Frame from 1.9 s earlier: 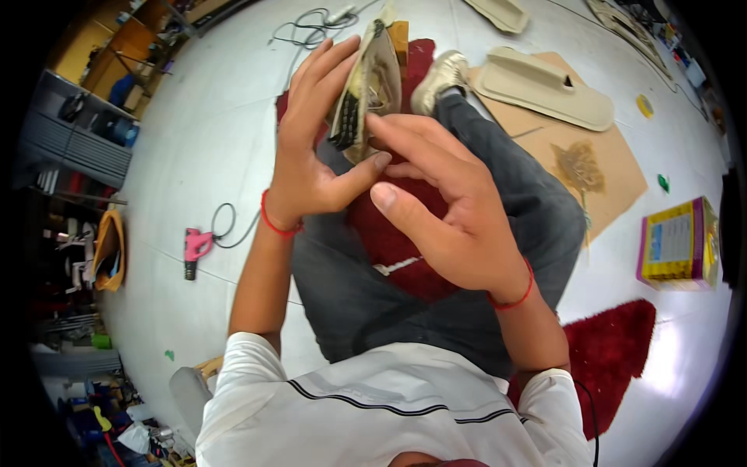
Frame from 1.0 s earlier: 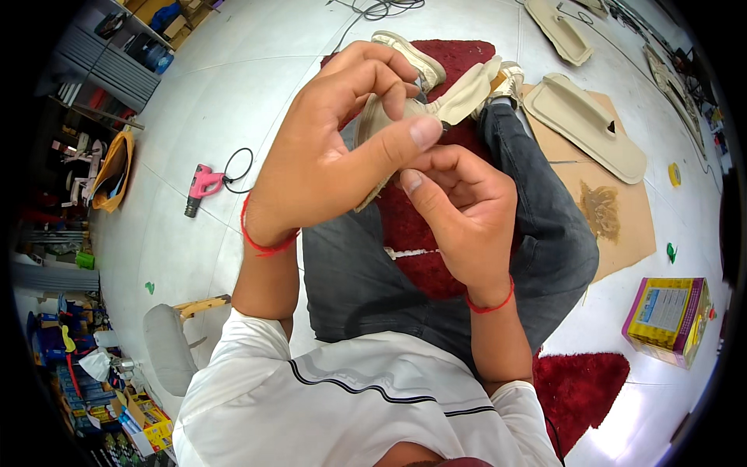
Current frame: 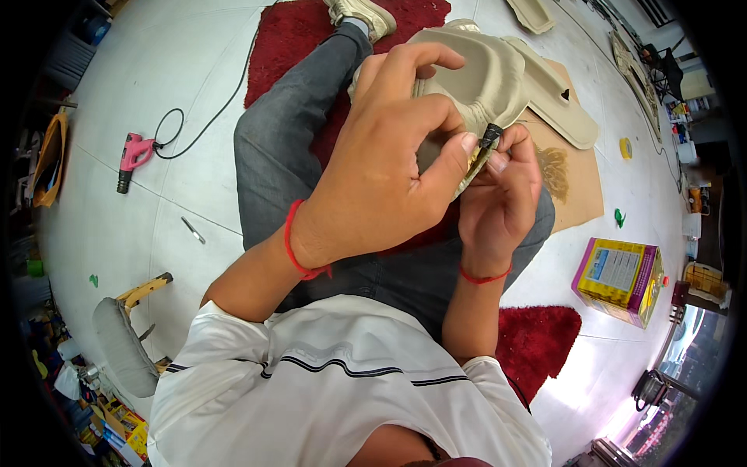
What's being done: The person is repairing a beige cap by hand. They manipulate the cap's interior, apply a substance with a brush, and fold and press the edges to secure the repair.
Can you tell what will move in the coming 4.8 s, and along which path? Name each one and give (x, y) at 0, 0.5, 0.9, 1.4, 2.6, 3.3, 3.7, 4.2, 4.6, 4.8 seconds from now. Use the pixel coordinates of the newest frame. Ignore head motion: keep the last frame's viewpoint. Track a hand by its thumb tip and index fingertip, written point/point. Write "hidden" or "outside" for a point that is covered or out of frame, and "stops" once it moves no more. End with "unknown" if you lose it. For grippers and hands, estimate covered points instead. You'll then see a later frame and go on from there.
beige stitched cap-like cover: (467, 84) (465, 95) (468, 101) (480, 169) (471, 196) (462, 184) (452, 117) (455, 106) (470, 135) (471, 156)
left hand: (456, 141)/(447, 139) (456, 155)/(449, 156) (462, 167)/(458, 153) (476, 230)/(488, 170) (468, 249)/(505, 187) (453, 255)/(455, 204) (443, 180)/(436, 172) (459, 195)/(484, 192) (444, 238)/(458, 215) (446, 231)/(441, 220)
right hand: (499, 155)/(502, 142) (497, 174)/(507, 151) (504, 180)/(513, 164) (509, 236)/(505, 213) (509, 243)/(493, 227) (505, 217)/(498, 195) (511, 180)/(503, 139) (512, 167)/(511, 140) (537, 177)/(537, 175) (555, 193)/(536, 201)

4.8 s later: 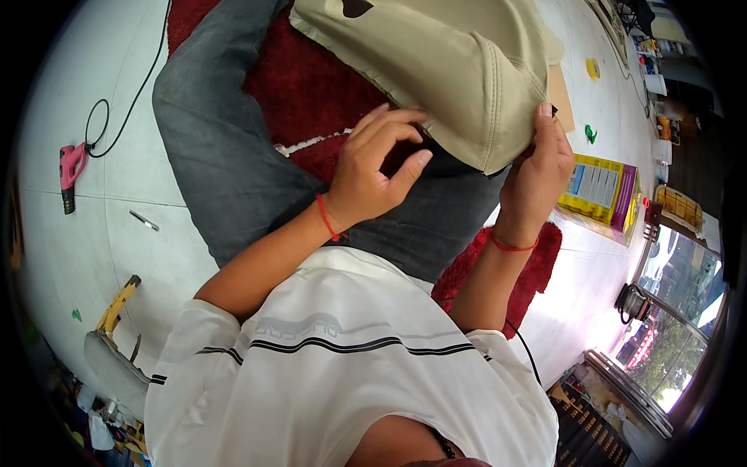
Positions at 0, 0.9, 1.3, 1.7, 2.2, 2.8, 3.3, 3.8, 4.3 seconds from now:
beige stitched cap-like cover: (444, 64) (429, 92) (435, 105) (452, 94) (475, 52) (470, 62) (477, 51) (475, 64) (489, 70)
left hand: (422, 154)/(415, 141) (430, 163)/(403, 72) (433, 111)/(416, 70) (455, 149)/(464, 60) (499, 61)/(475, 50) (435, 29)/(436, 2) (485, 99)/(485, 50) (460, 84)/(446, 30) (486, 118)/(474, 52)
right hand: (548, 106)/(525, 114) (498, 147)/(458, 126) (482, 149)/(445, 129) (523, 128)/(488, 105) (556, 107)/(528, 80) (565, 107)/(545, 85) stops

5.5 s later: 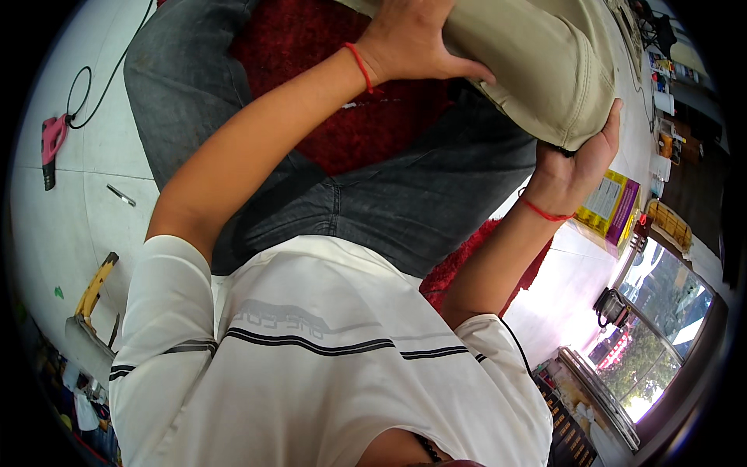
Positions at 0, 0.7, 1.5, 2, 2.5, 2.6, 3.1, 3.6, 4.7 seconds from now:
beige stitched cap-like cover: (514, 53) (491, 71) (455, 91) outside hidden hidden hidden hidden hidden
left hand: (504, 83)/outside (398, 30)/outside (432, 181)/(337, 28) unknown
right hand: (617, 105)/(593, 69) (582, 133)/(565, 98) (445, 207)/(475, 134) (148, 226)/(139, 1) unknown

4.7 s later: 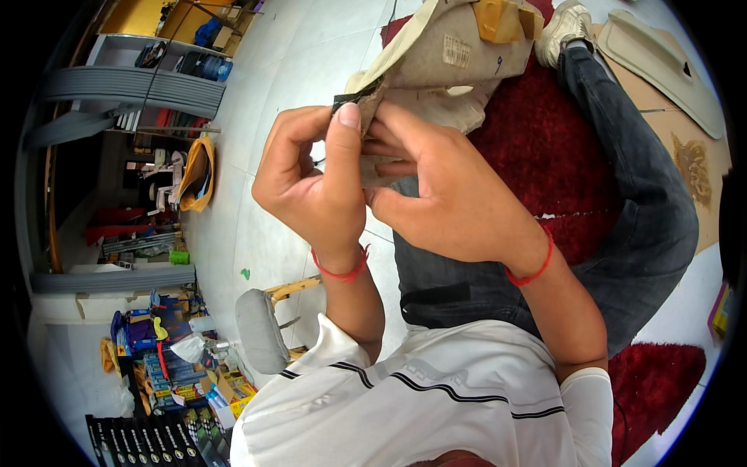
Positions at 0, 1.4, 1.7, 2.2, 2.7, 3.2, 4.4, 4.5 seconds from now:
beige stitched cap-like cover: (438, 68) (577, 121) (629, 137) (652, 160) (651, 161) (654, 163) (649, 174) (650, 176)
wooden-handled glue brush: hidden hidden (708, 259) (690, 233) (701, 214) (682, 206) hidden hidden
left hand: (348, 110)/(339, 113) (590, 211)/(582, 206) (642, 258)/(630, 246) (655, 271)/(648, 261) (656, 258)/(653, 252) (654, 265)/(652, 255) stops
right hand: (381, 186)/(370, 138) (602, 249)/(589, 171) (640, 272)/(632, 244) (686, 246)/(689, 249) (700, 233)/(697, 233) (685, 229)/(681, 222) unknown

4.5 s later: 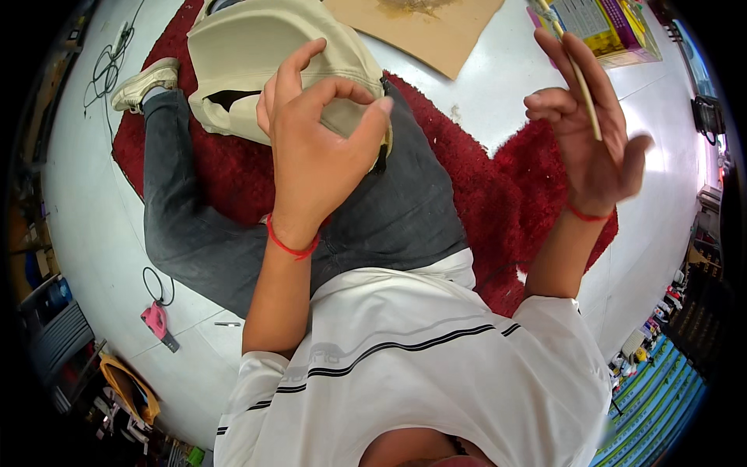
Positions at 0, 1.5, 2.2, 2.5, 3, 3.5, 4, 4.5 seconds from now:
beige stitched cap-like cover: (274, 64) (257, 85) (254, 92) (253, 90) (256, 90) (257, 93) (253, 92) (251, 94)
wooden-handled glue brush: (570, 54) (426, 190) (419, 186) (415, 175) (426, 185) (421, 158) (422, 141) (440, 181)
left hand: (368, 109)/(360, 105) (352, 112)/(341, 108) (360, 108)/(350, 104) (357, 107)/(347, 103) (360, 106)/(351, 101) (357, 100)/(346, 98) stops
right hand: (623, 100)/(567, 33) (449, 222)/(440, 203) (442, 218)/(429, 195) (432, 210)/(422, 189) (440, 220)/(434, 199) (437, 199)/(428, 177) (438, 186)/(431, 163) (460, 209)/(449, 192)

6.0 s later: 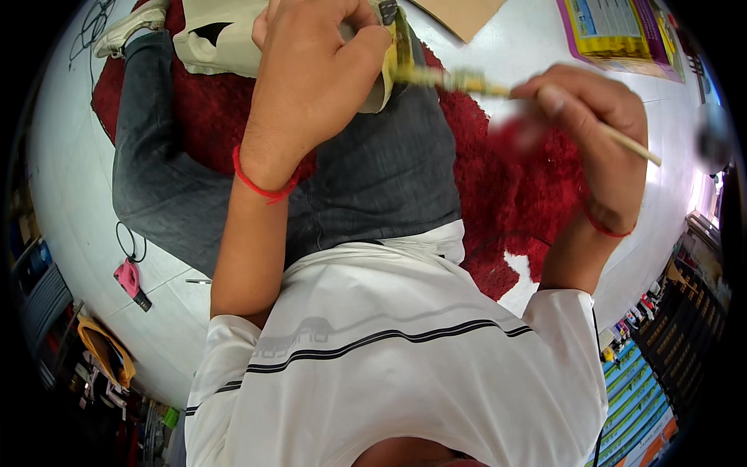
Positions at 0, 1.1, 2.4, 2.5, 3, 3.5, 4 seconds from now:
beige stitched cap-like cover: (243, 26) (244, 24) (294, 44) stops
wooden-handled glue brush: (502, 90) (430, 153) (485, 20) stops
left hand: (368, 33)/(359, 29) (377, 37)/(367, 33) (114, 109)/(154, 60) (108, 127)/(143, 84) (133, 149)/(171, 112) (156, 145)/(196, 119) (215, 118)/(273, 114)
right hand: (552, 80)/(525, 81) (409, 205)/(413, 176) (497, 68)/(505, 57) (457, 86)/(471, 54) (444, 54)/(453, 23) (406, 93)/(411, 38) (408, 103)/(413, 51)

